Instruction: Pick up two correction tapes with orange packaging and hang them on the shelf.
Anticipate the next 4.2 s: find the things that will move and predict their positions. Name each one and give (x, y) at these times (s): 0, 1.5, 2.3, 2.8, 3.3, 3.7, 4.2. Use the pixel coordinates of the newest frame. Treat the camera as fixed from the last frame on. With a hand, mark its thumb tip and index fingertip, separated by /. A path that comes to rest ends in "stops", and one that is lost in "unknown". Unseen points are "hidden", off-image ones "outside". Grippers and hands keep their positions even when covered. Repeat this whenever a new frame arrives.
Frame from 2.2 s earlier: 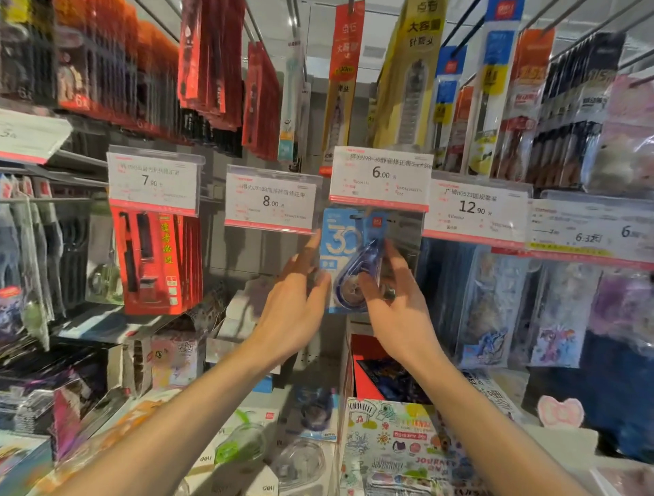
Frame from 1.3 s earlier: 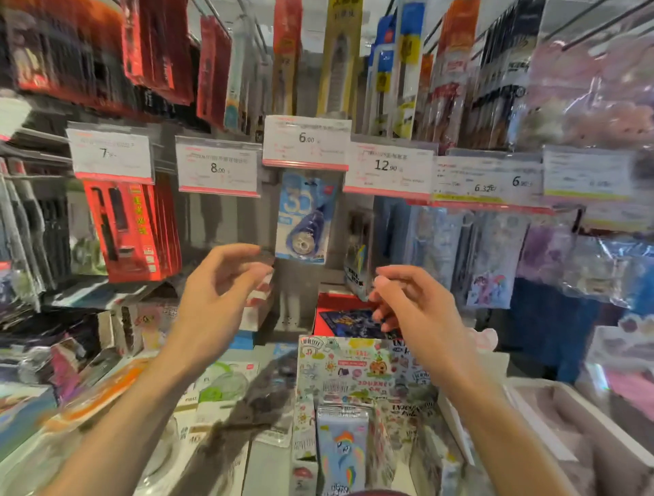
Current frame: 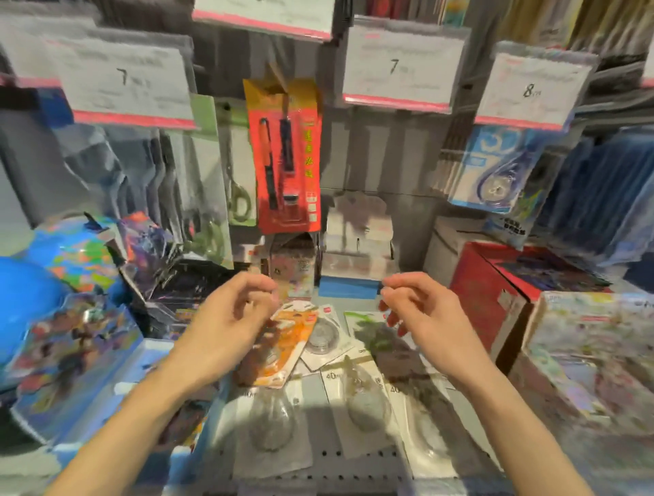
blue correction tape pack: (429, 309) (429, 309) (412, 299) (419, 307) (371, 305) (363, 293) (418, 249)
orange correction tape pack: (278, 346) (333, 301) (344, 295) (375, 308) (340, 300) (313, 288) (330, 258)
left hand: (273, 299)/(277, 291) (327, 311)/(318, 292) (348, 302)/(333, 287) (383, 314)/(366, 299) (353, 315)/(341, 294) (320, 304)/(306, 279) (330, 278)/(318, 244)
right hand: (387, 294)/(384, 287) (365, 289)/(359, 293) (417, 305)/(420, 298) (423, 322)/(428, 300) (383, 324)/(393, 303) (371, 318)/(375, 302) (427, 281)/(433, 256)

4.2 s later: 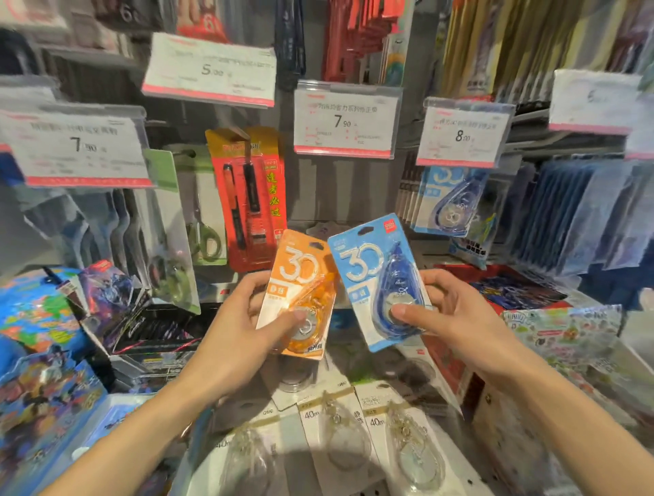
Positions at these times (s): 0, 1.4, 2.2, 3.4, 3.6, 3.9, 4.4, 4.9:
blue correction tape pack: (380, 281) outside outside outside stops
orange correction tape pack: (299, 295) (557, 184) (559, 170) (496, 227) (506, 231) (525, 235) (556, 228) (562, 200)
6.00 price tag: (593, 102) (593, 102) (593, 102) (593, 102) (593, 102) (593, 102) (593, 97) (602, 92)
left hand: (300, 314)/(287, 281) (570, 207)/(560, 135) (593, 194)/(538, 117) (508, 241)/(474, 224) (522, 242)/(492, 236) (547, 239)/(512, 240) (573, 89)/(555, 102) (583, 83)/(567, 99)
right hand: (392, 311)/(400, 284) (625, 265)/(625, 236) (594, 221)/(615, 170) (542, 241)/(519, 223) (540, 256)/(526, 211) (554, 261)/(549, 211) (589, 257)/(600, 204) (587, 229)/(635, 166)

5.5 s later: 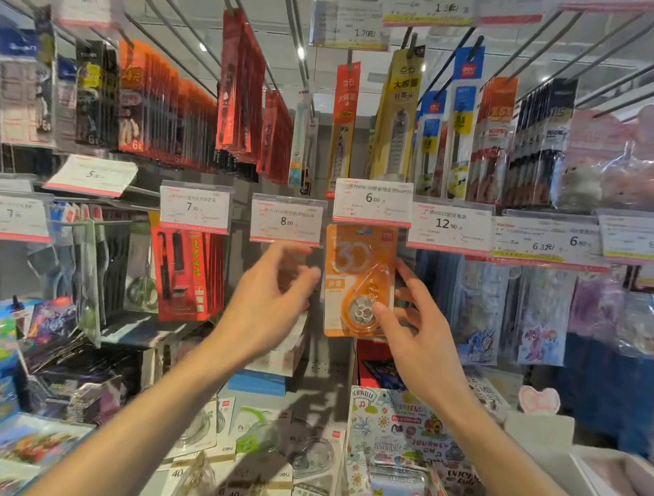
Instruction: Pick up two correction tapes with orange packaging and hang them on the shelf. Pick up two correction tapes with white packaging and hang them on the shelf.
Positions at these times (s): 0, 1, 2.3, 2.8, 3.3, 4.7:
white 40m correction tape pack: (194, 430) (194, 430) (194, 430) (194, 430) (194, 430) (189, 394)
left hand: (314, 267)/(313, 252) (340, 252)/(324, 246) (309, 395)/(312, 385) (210, 400)/(213, 390) (84, 388)/(86, 382) (180, 415)/(181, 371)
right hand: (376, 305)/(392, 258) (362, 258)/(371, 260) (431, 418)/(429, 417) (365, 430)/(360, 430) (197, 406)/(196, 401) (200, 401)/(197, 397)

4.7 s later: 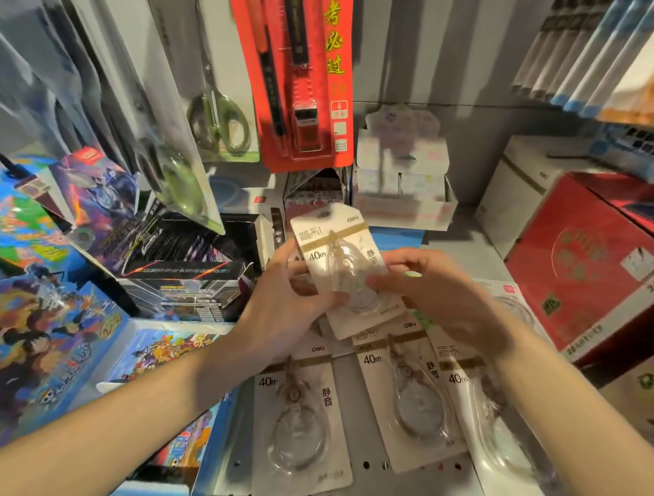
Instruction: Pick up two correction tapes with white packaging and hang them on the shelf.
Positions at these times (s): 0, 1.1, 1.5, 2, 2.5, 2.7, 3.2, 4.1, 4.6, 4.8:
white 40m correction tape pack: (345, 271) (386, 291) (370, 288) (311, 281) (311, 278) (351, 267) outside hidden hidden hidden
white 40m correction tape pack: (501, 424) (505, 378) (435, 333) (372, 308) (407, 297) (521, 306) hidden hidden hidden hidden
left hand: (351, 301)/(330, 245) (385, 300)/(376, 278) (386, 302)/(372, 276) (329, 300)/(312, 267) (310, 299)/(290, 256) (347, 297)/(330, 241) outside unknown
right hand: (368, 280)/(361, 275) (485, 391)/(504, 332) (408, 346)/(420, 268) (376, 325)/(374, 291) (404, 309)/(421, 267) (483, 301)/(497, 239) outside outside outside outside

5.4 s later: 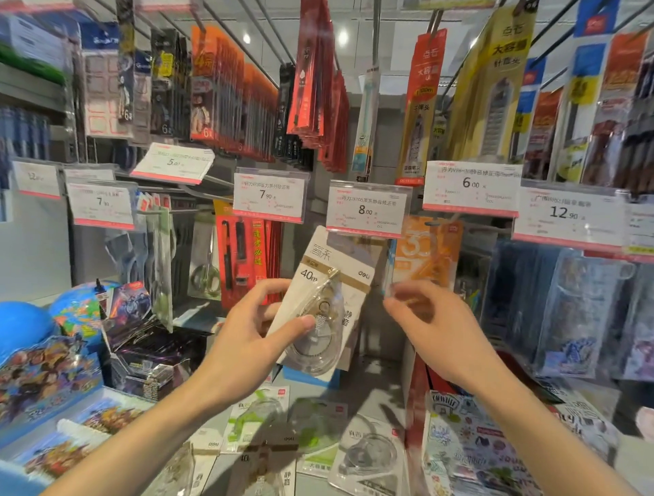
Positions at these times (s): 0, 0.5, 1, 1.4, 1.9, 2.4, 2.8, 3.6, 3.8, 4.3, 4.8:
white 40m correction tape pack: (323, 305) (382, 312) (399, 297) (377, 275) (369, 281) (360, 278) (354, 272) (362, 260) stops
8.00 price tag: (367, 210) (367, 210) (368, 200) (370, 186) (368, 207) stops
left hand: (311, 319)/(303, 287) (353, 304)/(361, 278) (327, 200)/(331, 212) (320, 177)/(327, 196) (320, 223)/(329, 239) (360, 277)/(332, 226) (348, 266)/(327, 221) (332, 270)/(334, 260) (328, 284)/(328, 275) (309, 362)/(314, 357) (202, 356)/(203, 351)
right hand: (388, 296)/(388, 289) (395, 324)/(405, 290) (410, 317)/(417, 284) (389, 286)/(396, 262) (377, 284)/(395, 253) (368, 287)/(403, 240) (369, 284)/(392, 234) (391, 285)/(393, 268) (412, 299)/(408, 290) (435, 406)/(426, 399) (339, 381)/(335, 376)

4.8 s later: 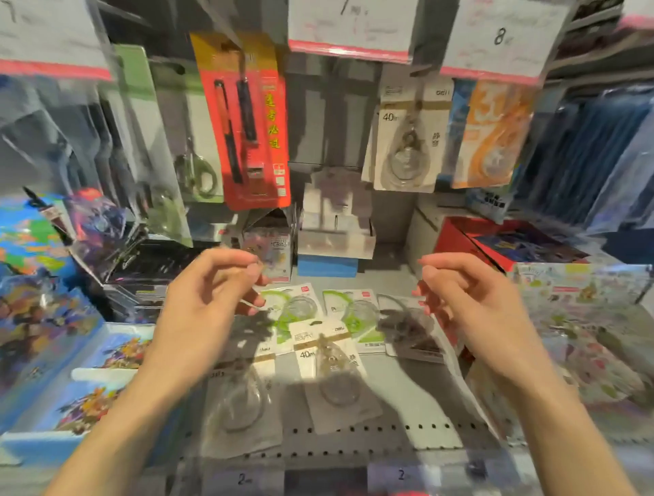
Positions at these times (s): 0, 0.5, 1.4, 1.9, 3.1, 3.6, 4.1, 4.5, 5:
white 40m correction tape pack: (333, 374) (333, 374) (299, 292) (199, 291) (252, 290) (256, 290) (285, 252) (420, 210) (506, 190)
white 40m correction tape pack: (241, 401) (241, 401) (241, 401) (241, 401) (299, 303) (300, 303) (352, 269) (510, 218) (610, 195)
left hand: (255, 269)/(258, 264) (285, 338)/(285, 328) (293, 316)/(288, 298) (207, 307)/(197, 283) (265, 299)/(251, 283) (271, 308)/(257, 282) (291, 274)/(281, 246) (409, 227)/(404, 189) (463, 197)/(464, 147)
right hand: (427, 270)/(420, 266) (349, 335)/(356, 332) (320, 287)/(332, 281) (263, 343)/(270, 332) (294, 325)/(319, 277) (300, 320)/(325, 277) (350, 290)/(374, 256) (506, 241)/(517, 201) (587, 215)/(618, 175)

